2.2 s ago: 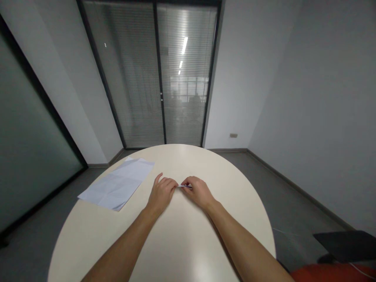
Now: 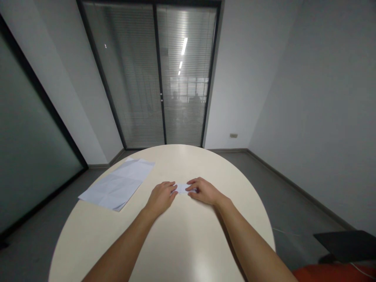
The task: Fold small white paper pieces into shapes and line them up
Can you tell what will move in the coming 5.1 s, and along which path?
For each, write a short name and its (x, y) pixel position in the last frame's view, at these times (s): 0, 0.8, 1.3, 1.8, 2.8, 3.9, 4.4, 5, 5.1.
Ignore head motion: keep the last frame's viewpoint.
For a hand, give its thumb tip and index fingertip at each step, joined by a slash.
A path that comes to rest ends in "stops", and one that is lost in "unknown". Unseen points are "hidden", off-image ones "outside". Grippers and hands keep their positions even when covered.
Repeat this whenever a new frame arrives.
small folded white paper plane: (183, 189) (191, 173) (207, 166) (214, 162) (218, 159) stops
white paper sheet: (118, 183) (118, 183) (118, 183) (118, 183) (115, 182) (163, 180) (183, 202) stops
left hand: (176, 191)/(179, 187) (172, 190)/(174, 182) (171, 190)/(173, 184) (170, 189)/(171, 183) (135, 178)/(132, 184) (176, 191)/(176, 197) (181, 197)/(182, 187) (183, 203)/(185, 187) (183, 204)/(185, 187)
right hand: (190, 194)/(186, 190) (199, 181)/(196, 179) (215, 176)/(211, 174) (218, 173)/(215, 172) (206, 173)/(205, 170) (200, 169)/(198, 163) (183, 189)/(179, 181) (189, 180)/(189, 173) (190, 180)/(191, 172)

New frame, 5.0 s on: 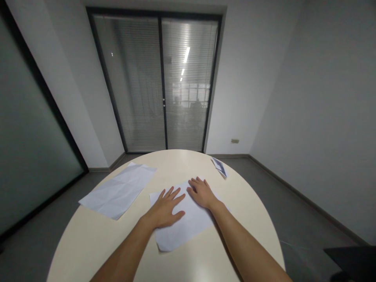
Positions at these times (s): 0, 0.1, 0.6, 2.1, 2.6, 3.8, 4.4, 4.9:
white paper sheet: (184, 211) (184, 211) (177, 200) (179, 188) (178, 186) (177, 183) stops
left hand: (183, 213)/(185, 195) (183, 213)/(185, 195) (174, 200)/(172, 188) (174, 199)/(173, 188) (176, 210)/(176, 194) (171, 198)/(173, 195) (166, 191)/(165, 191) (163, 188)/(162, 182)
right hand: (189, 188)/(189, 180) (190, 188)/(191, 179) (187, 192)/(191, 182) (177, 211)/(177, 190) (184, 199)/(181, 191) (186, 200)/(184, 202) (191, 194)/(195, 199) (192, 186)/(195, 190)

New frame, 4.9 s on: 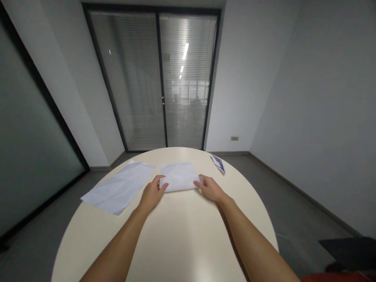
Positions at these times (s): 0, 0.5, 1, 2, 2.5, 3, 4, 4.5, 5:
white paper sheet: (179, 178) (179, 179) (178, 179) (179, 174) (180, 174) (180, 176) (182, 192) (182, 194) (183, 197)
left hand: (167, 183)/(165, 178) (164, 181)/(161, 175) (162, 179)/(158, 173) (162, 181)/(158, 173) (162, 182)/(159, 175) (161, 183)/(158, 176) (174, 198)/(173, 186) (176, 199)/(176, 186) (178, 204)/(181, 188)
right hand: (195, 181)/(198, 185) (197, 179)/(197, 180) (197, 180)/(197, 173) (199, 177)/(200, 168) (200, 178)/(200, 170) (199, 179)/(199, 172) (194, 180)/(193, 172) (188, 190)/(187, 180) (185, 193)/(182, 183)

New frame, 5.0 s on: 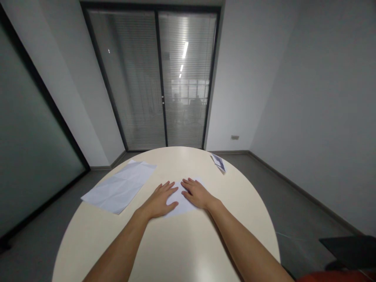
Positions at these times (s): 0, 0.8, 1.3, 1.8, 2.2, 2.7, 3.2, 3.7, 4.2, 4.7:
white paper sheet: (181, 197) (182, 193) (181, 190) (179, 189) (178, 188) (178, 189) (177, 188) stops
left hand: (176, 204)/(179, 189) (179, 203)/(181, 190) (179, 199)/(180, 186) (172, 194)/(175, 184) (177, 197)/(178, 187) (172, 194)/(176, 188) (177, 199)/(180, 195) stops
right hand: (183, 193)/(180, 183) (185, 191)/(186, 180) (184, 194)/(185, 182) (183, 198)/(183, 183) (181, 198)/(181, 184) (190, 188)/(186, 184) (187, 191)/(185, 184) (184, 210)/(180, 190) (184, 209)/(181, 191) (184, 204)/(180, 191)

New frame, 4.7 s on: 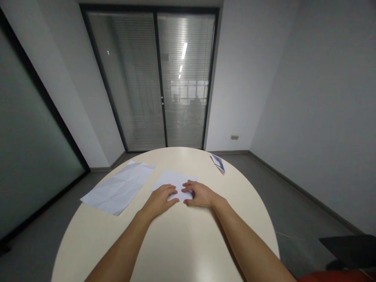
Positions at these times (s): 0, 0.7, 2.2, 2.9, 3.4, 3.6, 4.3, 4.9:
right hand: (186, 204)/(181, 191) (189, 206)/(184, 193) (191, 186)/(188, 186) (189, 188)/(183, 184) (186, 190)/(185, 181) (185, 193)/(186, 181) (185, 192)/(187, 181) (184, 198)/(185, 182)

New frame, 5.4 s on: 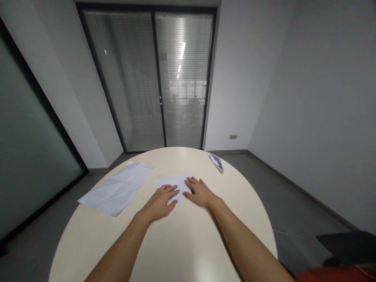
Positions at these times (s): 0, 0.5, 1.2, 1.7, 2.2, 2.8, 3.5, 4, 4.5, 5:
white paper sheet: (178, 188) (177, 188) (177, 188) (178, 187) (177, 185) (178, 184) (179, 184) (178, 186) (178, 186) (184, 199)
left hand: (176, 201)/(181, 191) (179, 204)/(181, 191) (178, 211)/(182, 194) (177, 208)/(182, 195) (177, 199)/(180, 193) (173, 189)/(175, 185) (170, 193)/(177, 191) (175, 195)/(178, 190) (177, 198)/(178, 189) (177, 204)/(177, 201)
right hand: (183, 194)/(185, 181) (190, 186)/(189, 177) (188, 187)/(185, 182) (188, 188)/(183, 185) (182, 196)/(182, 194) (182, 193)/(184, 197) (185, 195)/(180, 189) stops

